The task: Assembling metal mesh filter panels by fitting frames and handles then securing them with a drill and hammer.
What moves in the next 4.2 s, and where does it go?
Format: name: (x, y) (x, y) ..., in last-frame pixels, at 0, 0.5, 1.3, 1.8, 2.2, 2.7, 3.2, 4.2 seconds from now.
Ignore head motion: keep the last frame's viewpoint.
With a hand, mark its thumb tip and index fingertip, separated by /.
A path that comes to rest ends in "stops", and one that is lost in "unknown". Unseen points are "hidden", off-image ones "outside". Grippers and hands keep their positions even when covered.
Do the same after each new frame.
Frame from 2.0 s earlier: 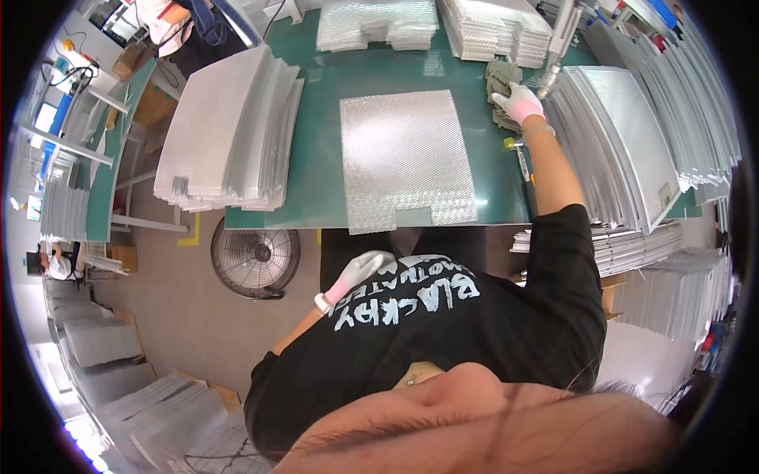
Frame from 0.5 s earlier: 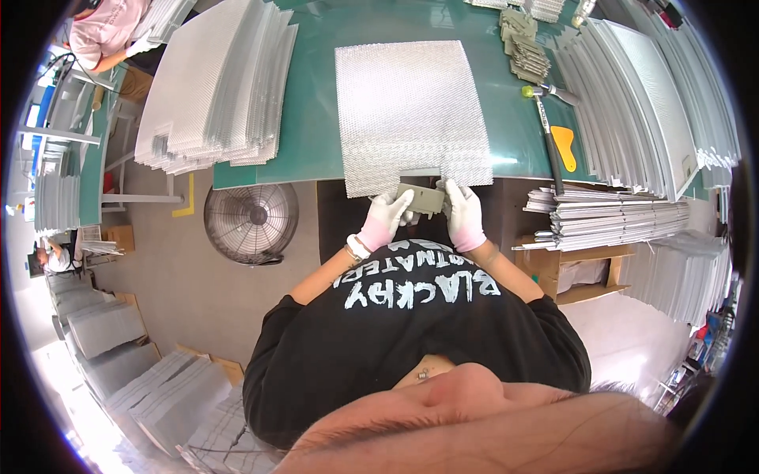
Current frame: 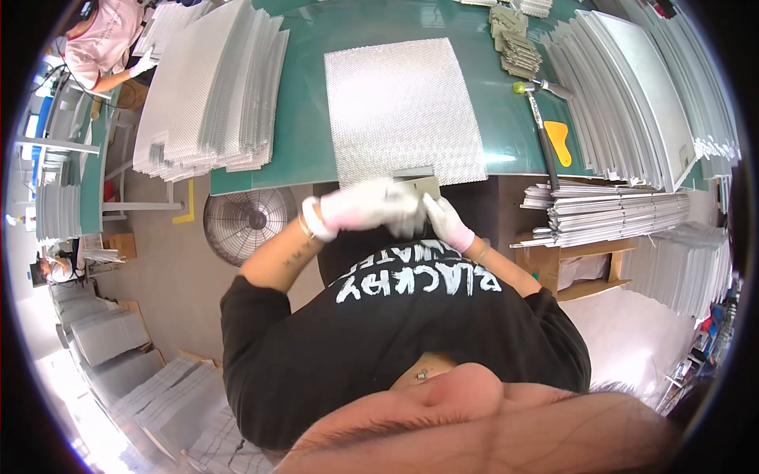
notched metal mesh panel: (403, 110) (415, 135) (417, 135) (404, 86) (404, 86) (404, 86) (404, 86) (393, 74)
olive plastic handle: (425, 190) (450, 208) (451, 205) (408, 135) (408, 135) (408, 135) (408, 135) (372, 130)
aluminum frame strip: hidden hidden hidden hidden hidden (517, 214) (441, 250) (472, 151)
left hand: (415, 209)/(418, 207) (451, 183)/(457, 148) (447, 181)/(453, 147) (445, 211)/(461, 196) (441, 225)/(447, 217) (470, 222)/(481, 201) (210, 198)/(250, 204) (426, 138)/(441, 130)
right hand: (424, 195)/(412, 201) (458, 193)/(451, 190) (457, 183)/(445, 184) (555, 204)/(556, 197) (551, 200)/(550, 198) (423, 238)/(425, 236) (646, 217)/(634, 204) (469, 164)/(479, 132)

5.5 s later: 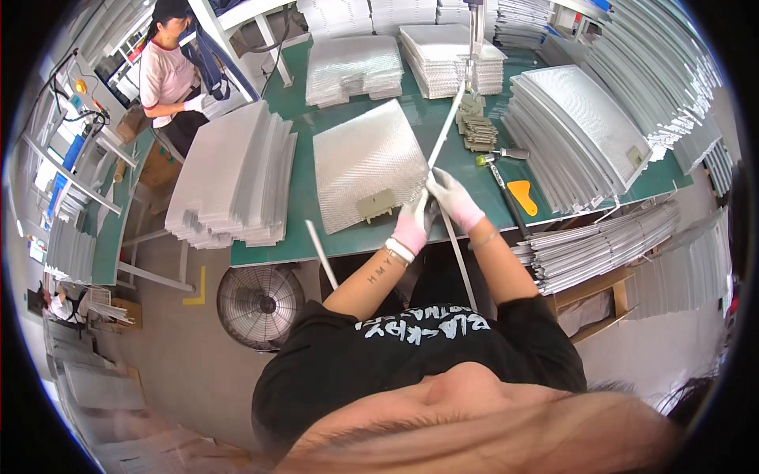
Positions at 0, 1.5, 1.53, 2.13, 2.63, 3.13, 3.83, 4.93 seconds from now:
notched metal mesh panel: (369, 164) (361, 26) (357, 27) (383, 24) (374, 41) (382, 107) (389, 155) (390, 161)
olive plastic handle: (376, 205) (374, 119) (371, 118) (383, 118) (384, 131) (385, 173) (388, 196) (378, 177)
aluminum frame strip: (446, 219) (388, 230) (383, 225) (384, 207) (390, 206) (387, 201) (391, 205) (382, 189)
left hand: (424, 193)/(435, 191) (273, 137)/(270, 126) (274, 136)/(269, 126) (304, 137)/(291, 112) (320, 150)/(312, 136) (310, 138)/(301, 113) (331, 176)/(328, 162) (305, 157)/(307, 155)
right hand: (429, 184)/(429, 173) (460, 107)/(454, 82) (458, 105)/(453, 81) (461, 107)/(460, 84) (456, 126)/(454, 117) (466, 109)/(465, 99) (453, 157)/(454, 141) (482, 111)/(479, 108)

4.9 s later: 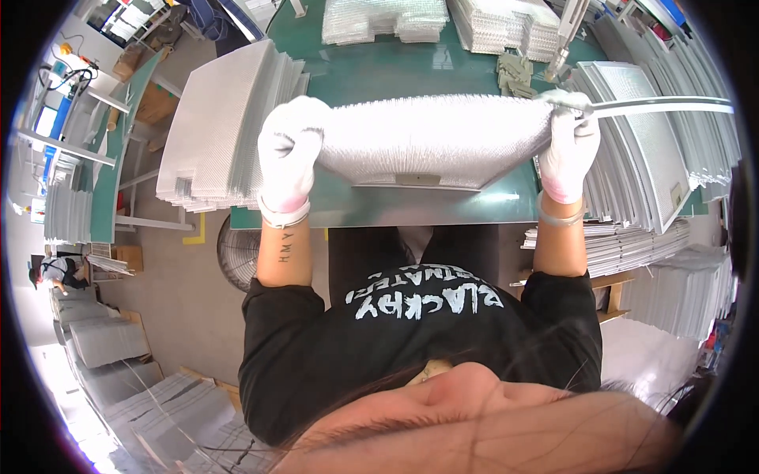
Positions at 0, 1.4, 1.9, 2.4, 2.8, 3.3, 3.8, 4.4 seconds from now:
notched metal mesh panel: (427, 142) (414, 138) (427, 165) (427, 261) (418, 258) (403, 137) (413, 130) (417, 148)
olive plastic handle: (417, 180) (405, 170) (407, 182) (409, 191) (410, 191) (404, 180) (411, 185) (419, 195)
aluminum frame strip: (417, 187) (405, 175) (550, 130) (416, 181) (412, 183) (404, 186) (411, 194) (419, 202)
left hand: (318, 134)/(320, 131) (305, 131)/(299, 121) (361, 208)/(370, 180) (363, 231)/(386, 203) (354, 222)/(368, 192) (290, 124)/(286, 113) (297, 100)/(292, 90) (322, 116)/(319, 92)
right hand: (553, 107)/(548, 99) (536, 108)/(533, 97) (549, 124)/(537, 125) (542, 276)/(537, 255) (545, 263)/(538, 245) (518, 94)/(525, 111) (520, 95)/(524, 45) (479, 115)/(433, 82)

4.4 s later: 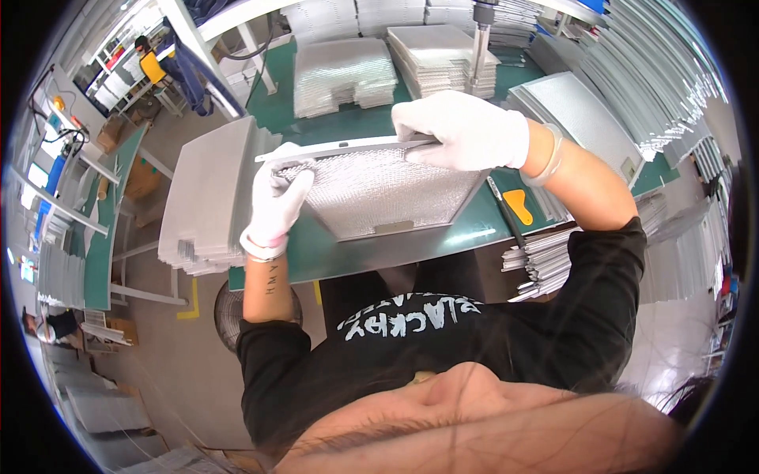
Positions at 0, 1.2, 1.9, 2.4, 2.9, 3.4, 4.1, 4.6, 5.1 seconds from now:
notched metal mesh panel: (385, 190) (373, 189) (384, 149) (365, 172) (367, 166) (367, 174) (366, 163) (362, 161) (353, 174)
olive plastic handle: (393, 226) (378, 234) (356, 204) (312, 173) (311, 169) (311, 173) (311, 164) (315, 158) (319, 157)
aluminum frame strip: (394, 232) (379, 242) (356, 209) (299, 173) (297, 167) (298, 171) (299, 163) (304, 157) (310, 157)
yellow-tipped hammer: (502, 204) hidden (498, 198) (540, 189) (558, 134) (492, 193) stops
orange electric screwdriver with screw feeder: (484, 24) (484, 24) (484, 24) (484, 24) (484, 24) (484, 24) (494, 38) (470, 47) (444, 82)
left hand: (308, 175)/(304, 155) (300, 152)/(281, 140) (304, 108)/(301, 82) (461, 173)/(469, 146) (469, 162)/(462, 129) (475, 173)/(467, 154) (474, 150)/(464, 153) (476, 159)/(469, 157) (473, 166)/(469, 162)
right hand: (427, 153)/(389, 136) (409, 146)/(369, 130) (502, 220)/(509, 202) (550, 226)/(545, 191) (566, 196)/(562, 151) (497, 181)/(491, 151) outside (499, 11)/(460, 5) (485, 23)/(446, 18)

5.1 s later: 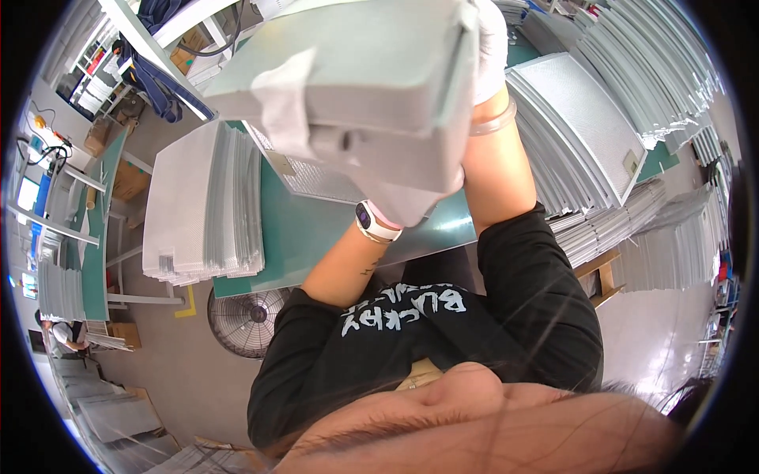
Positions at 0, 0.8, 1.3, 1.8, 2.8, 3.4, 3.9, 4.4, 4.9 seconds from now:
notched metal mesh panel: (320, 180) (349, 227) (374, 252) (404, 281) (399, 295) (411, 289) (363, 223) (369, 220) (369, 222)
olive plastic handle: (281, 165) (306, 188) (345, 232) hidden hidden hidden (341, 158) (347, 163) (339, 164)
aluminum frame strip: (272, 166) (296, 180) (343, 221) (383, 257) (395, 284) (400, 278) (336, 145) (343, 155) (338, 155)
yellow-tipped hammer: (473, 208) (473, 208) (473, 208) (473, 208) (473, 208) (473, 208) (473, 208) (473, 208) (310, 172)
orange electric screwdriver with screw feeder: (403, 83) (460, 45) (545, 48) (444, 87) (436, 170) (424, 157) (477, 24) (533, 8) (533, 8)
left hand: (455, 165)/(451, 161) (355, 309)/(355, 299) (339, 234)/(320, 210) (384, 261)/(366, 261) (400, 289)/(404, 269) (404, 289)/(406, 267) (342, 153)/(324, 141) (315, 257)/(306, 240) (316, 301)/(328, 294)
right hand: outside outside outside outside (454, 195)/(412, 127) (460, 156)/(399, 121) outside (496, 193)/(494, 172) (356, 167)/(338, 150)

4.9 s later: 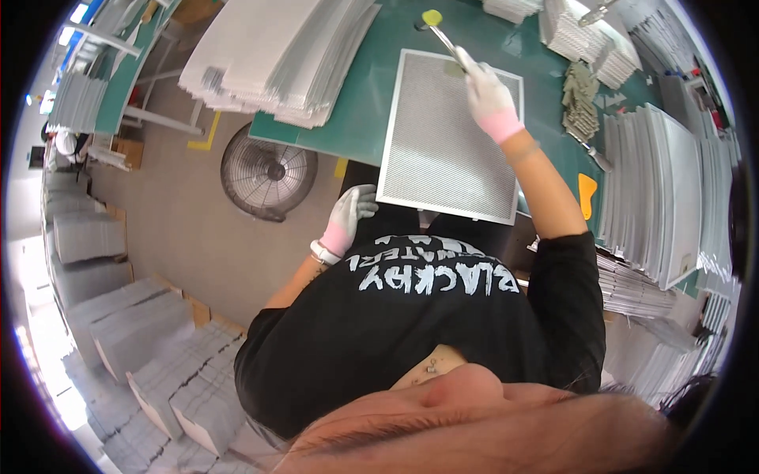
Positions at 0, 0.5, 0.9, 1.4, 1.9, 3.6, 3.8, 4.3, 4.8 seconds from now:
notched metal mesh panel: (451, 140) (453, 138) (471, 118) (444, 94) (546, 235) hidden hidden hidden hidden
olive plastic handle: (455, 69) (461, 72) (477, 56) (492, 29) hidden hidden hidden hidden hidden
aluminum frame strip: (460, 60) (462, 61) (478, 48) (497, 17) (560, 203) hidden hidden hidden hidden
yellow-tipped hammer: (457, 53) (514, 101) (584, 185) (589, 186) (631, 215) stops
fine notched mesh sheet: (255, 36) (255, 36) (255, 36) (255, 36) (255, 36) outside (419, 25) (460, 109) (454, 115)
left hand: (354, 188)/(369, 187) (381, 193)/(389, 197) (397, 172)/(405, 172) (334, 147)/(343, 142) (358, 124)/(368, 106) (212, 63)/(196, 22) (402, 160)/(374, 105) (434, 146)/(432, 112) (419, 146)/(415, 110)
right hand: (473, 82)/(464, 56) (526, 127)/(520, 101) (575, 214)/(584, 192) (563, 195)/(597, 170) (611, 307)/(631, 284) unknown

